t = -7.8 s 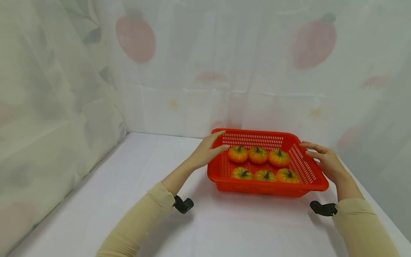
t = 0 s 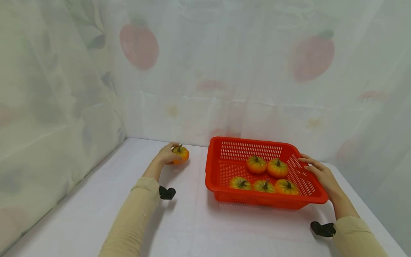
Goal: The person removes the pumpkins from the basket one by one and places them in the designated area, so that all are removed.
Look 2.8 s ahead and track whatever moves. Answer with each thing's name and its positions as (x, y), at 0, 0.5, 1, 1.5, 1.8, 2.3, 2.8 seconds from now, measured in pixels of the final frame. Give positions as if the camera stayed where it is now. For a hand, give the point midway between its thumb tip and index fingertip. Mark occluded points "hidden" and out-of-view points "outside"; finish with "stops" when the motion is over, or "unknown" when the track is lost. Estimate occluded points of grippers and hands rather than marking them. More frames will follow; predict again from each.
left hand: (175, 153) (174, 156) (174, 156) (173, 150) (173, 144) (182, 133) (201, 128)

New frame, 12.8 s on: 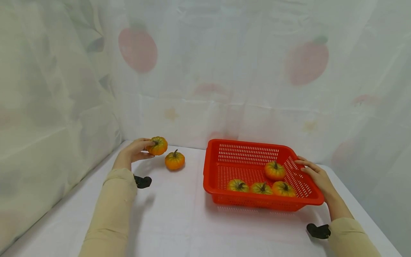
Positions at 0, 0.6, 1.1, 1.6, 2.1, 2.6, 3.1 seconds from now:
small orange pumpkin: (158, 146) (153, 157) stops
left hand: (149, 142) (145, 154) (146, 158) (144, 158) (141, 157) (137, 140) (154, 126)

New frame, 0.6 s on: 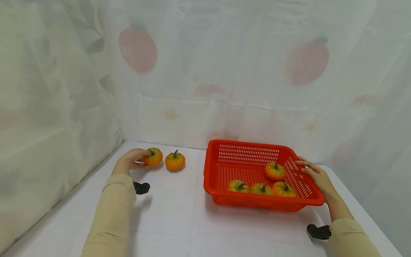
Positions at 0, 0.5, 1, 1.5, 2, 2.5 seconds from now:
left hand: (145, 155) (146, 158) (144, 159) (142, 157) (137, 140) (154, 126)

